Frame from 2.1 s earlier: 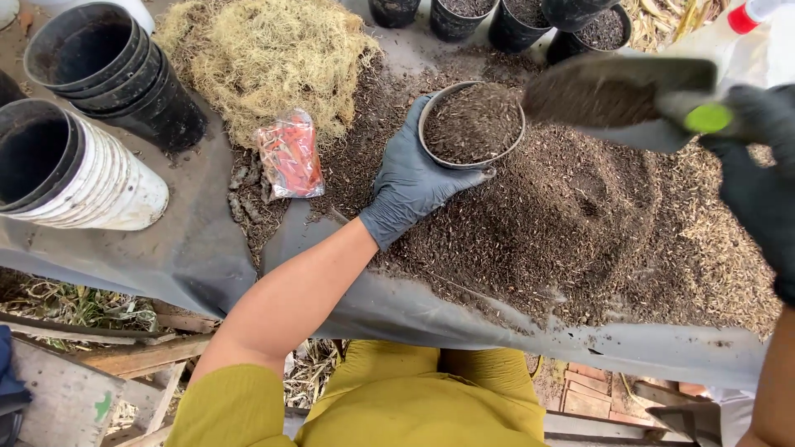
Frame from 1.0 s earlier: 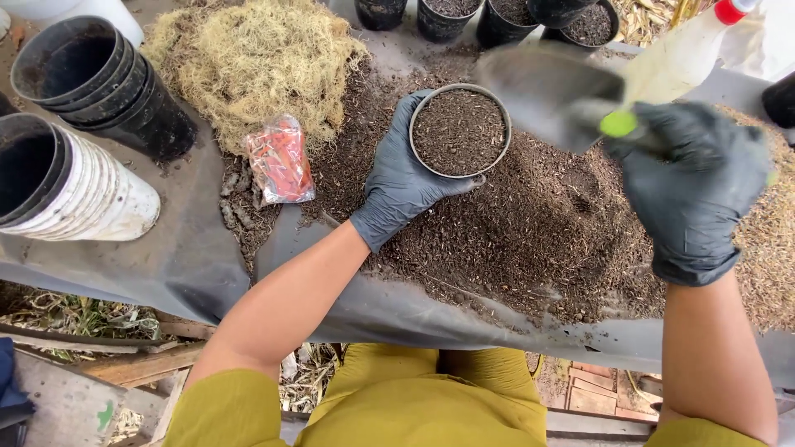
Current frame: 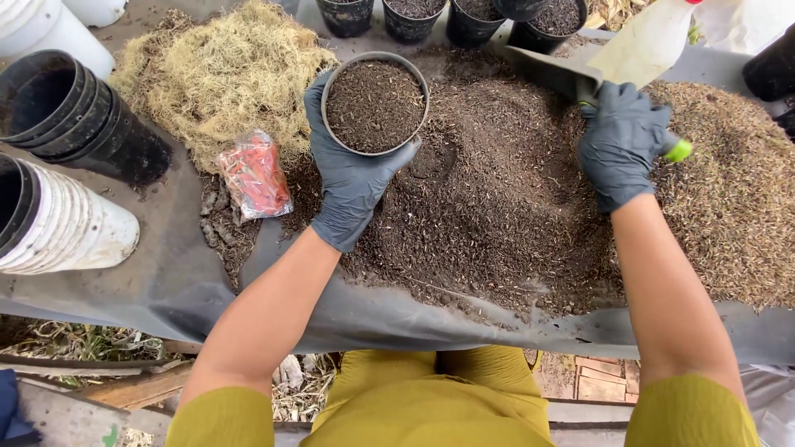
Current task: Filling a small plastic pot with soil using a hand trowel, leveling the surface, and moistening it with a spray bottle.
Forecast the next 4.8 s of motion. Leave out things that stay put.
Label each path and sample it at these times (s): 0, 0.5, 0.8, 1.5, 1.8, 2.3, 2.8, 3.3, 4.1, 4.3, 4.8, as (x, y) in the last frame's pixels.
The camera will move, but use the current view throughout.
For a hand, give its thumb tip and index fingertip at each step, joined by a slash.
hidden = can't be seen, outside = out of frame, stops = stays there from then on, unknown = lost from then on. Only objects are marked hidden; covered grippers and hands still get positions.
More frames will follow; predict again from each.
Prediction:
small black plastic pot of soil: (375, 106) (379, 106) (383, 110) (393, 114) (392, 115) (391, 111) (393, 114) (396, 114) (386, 109) stops
hand trowel with green-tipped handle: (581, 89) (642, 107) (614, 107) (686, 166) (629, 176) (646, 152) (649, 137) (629, 111) (567, 85) (518, 85) (597, 87)
left hand: (413, 137)/(341, 78) (417, 143)/(342, 80) (409, 148)/(357, 84) (417, 156)/(369, 85) (404, 147)/(367, 85) (418, 152)/(367, 83) (413, 151)/(370, 86) (428, 151)/(368, 82) (415, 150)/(359, 80) (406, 144)/(356, 77) (414, 144)/(357, 77)
right hand: (606, 118)/(605, 106) (651, 125)/(660, 126) (623, 118)/(635, 123) (699, 189)/(695, 201) (624, 194)/(629, 217) (658, 164)/(657, 162) (650, 151)/(658, 167) (637, 124)/(637, 136) (572, 97)/(577, 83) (524, 105)/(524, 86) (606, 96)/(608, 89)

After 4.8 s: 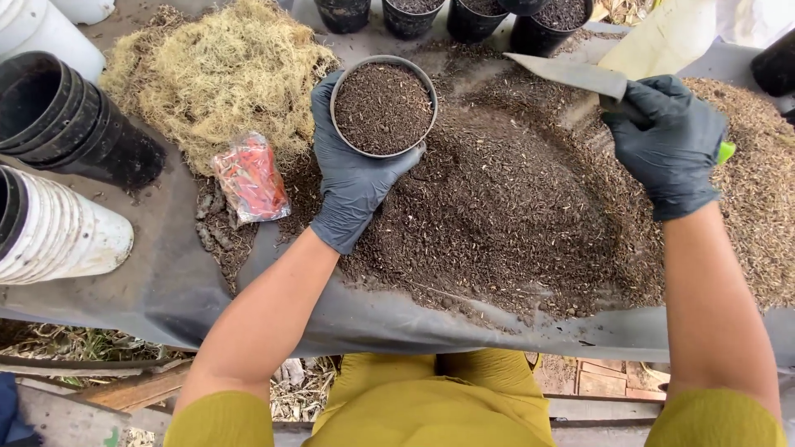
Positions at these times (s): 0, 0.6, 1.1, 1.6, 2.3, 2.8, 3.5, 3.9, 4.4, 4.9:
small black plastic pot of soil: (384, 107) (389, 116) (390, 115) (358, 97) (417, 134) (426, 141) (425, 144) (430, 146) stops
hand trowel with green-tipped handle: (602, 87) (592, 133) (540, 124) (504, 191) (587, 188) stops
white spray bottle with red nozzle: (661, 40) (661, 40) (661, 40) (661, 40) (661, 40) (658, 54) (713, 221) (580, 296) (556, 271) (522, 296)
left hand: (413, 148)/(354, 80) (422, 155)/(362, 85) (420, 155)/(361, 84) (302, 92)/(336, 67) (433, 174)/(406, 102) (443, 184)/(411, 112) (439, 192)/(413, 108) (445, 192)/(416, 105) (447, 191)/(417, 106) (443, 188)/(409, 109)
right hand: (611, 95)/(613, 89) (596, 150)/(610, 131) (548, 137)/(552, 118) (544, 203)/(523, 174) (638, 175)/(642, 152) (683, 6)/outside (696, 121)/(680, 140) (542, 216)/(523, 203) (514, 192)/(508, 181) (468, 213)/(461, 165)

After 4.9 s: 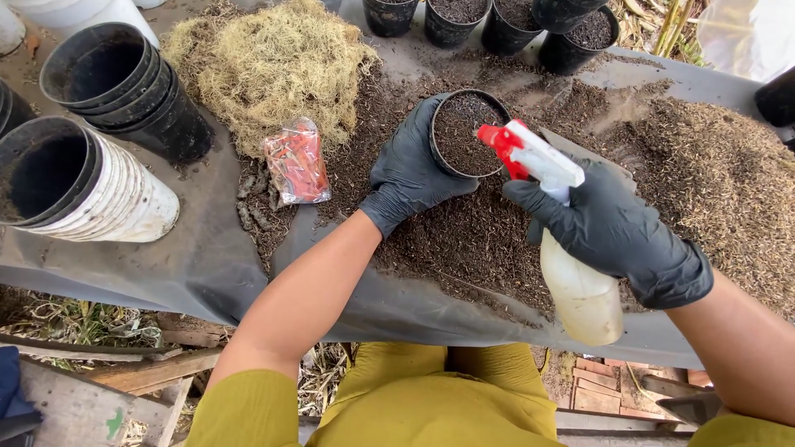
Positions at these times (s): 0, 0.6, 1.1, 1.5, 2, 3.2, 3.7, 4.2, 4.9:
white spray bottle with red nozzle: (574, 255) (583, 283) (599, 268) (582, 286) (591, 274) (597, 287) (581, 262) (625, 164) (665, 77)
right hand: (513, 191)/(506, 148) (531, 237)/(526, 203) (554, 205)/(562, 189) (529, 236)/(528, 204) (543, 216)/(542, 193) (544, 231)/(546, 185) (529, 202)/(531, 165) unknown

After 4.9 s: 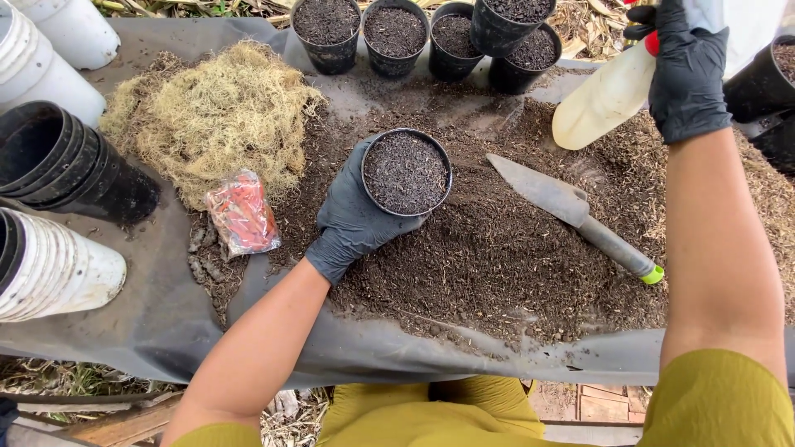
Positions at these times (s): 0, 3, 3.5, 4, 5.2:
small black plastic pot of soil: (406, 173) (437, 25) (439, 29) stops
hand trowel with green-tipped handle: (568, 209) (568, 209) (568, 209) (568, 209) (574, 188)
white spray bottle with red nozzle: (615, 89) (614, 105) stops
left hand: (424, 218)/(393, 138) (403, 177)/(351, 114) (404, 174)/(353, 112) (401, 179)/(357, 117) (430, 170)/(403, 131)
right hand: outside (355, 30)/(375, 31) unknown

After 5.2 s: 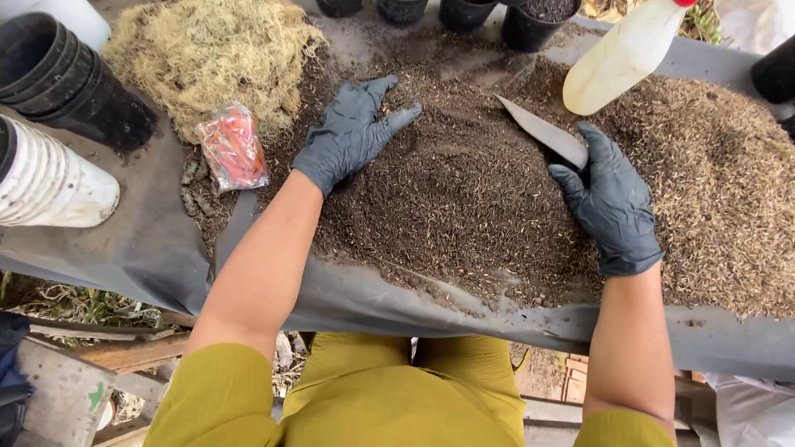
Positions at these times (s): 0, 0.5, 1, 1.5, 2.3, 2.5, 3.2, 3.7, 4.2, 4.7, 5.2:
hand trowel with green-tipped handle: (569, 149) (567, 146) (570, 155) (566, 163) (469, 193) (523, 114) (554, 121) (544, 127) (548, 124) (546, 128) (541, 122)
left hand: (414, 112)/(396, 75) (419, 119)/(395, 77) (414, 123)/(394, 84) (411, 127)/(395, 88) (374, 150)/(350, 110) (364, 125)/(347, 75) (473, 90)/(465, 110) (422, 165)/(454, 131) (466, 94)/(464, 99) (360, 148)/(349, 101) (411, 95)/(425, 51)
right hand: (557, 167)/(583, 126) (557, 165)/(566, 138) (555, 169)/(571, 138) (572, 191)/(577, 185) (518, 195)/(522, 179) (549, 137)/(567, 156) (570, 140)/(581, 140) (562, 136)/(579, 133) (565, 135)/(578, 132) (556, 131)/(564, 146) (560, 139)/(570, 136)

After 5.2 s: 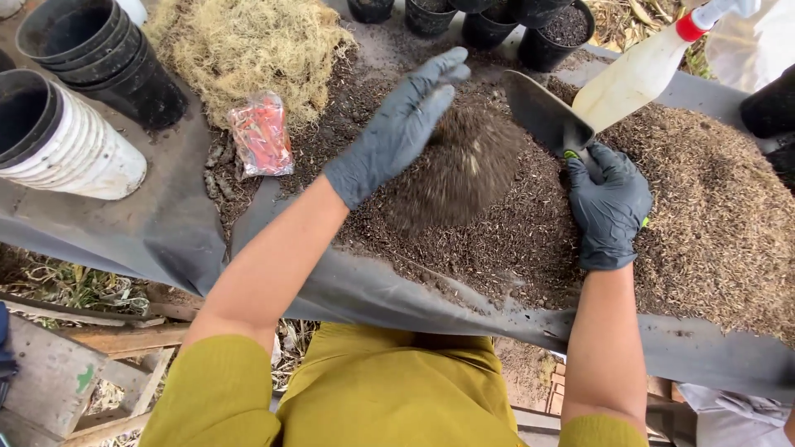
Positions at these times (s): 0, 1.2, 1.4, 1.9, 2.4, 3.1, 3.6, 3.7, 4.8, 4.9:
hand trowel with green-tipped handle: (565, 128) (562, 127) (560, 126) (559, 125) (580, 121) (469, 145) (490, 192) (501, 190) (523, 280) (509, 296)
left hand: (446, 94)/(460, 56) (410, 174)/(376, 135) (430, 124)/(431, 121) (484, 86)/(485, 108) (431, 121)/(449, 90) (386, 111)/(401, 77) (361, 98)/(386, 68) (350, 95)/(369, 61) (340, 81)/(402, 95) (342, 81)/(401, 97)
right hand: (572, 150)/(580, 148) (568, 148)/(572, 158) (566, 144)/(571, 166) (565, 147)/(570, 152) (584, 143)/(596, 142) (483, 165)/(490, 142) (504, 220)/(513, 187) (514, 214)/(529, 188) (529, 295)/(537, 272) (523, 306)/(526, 282)

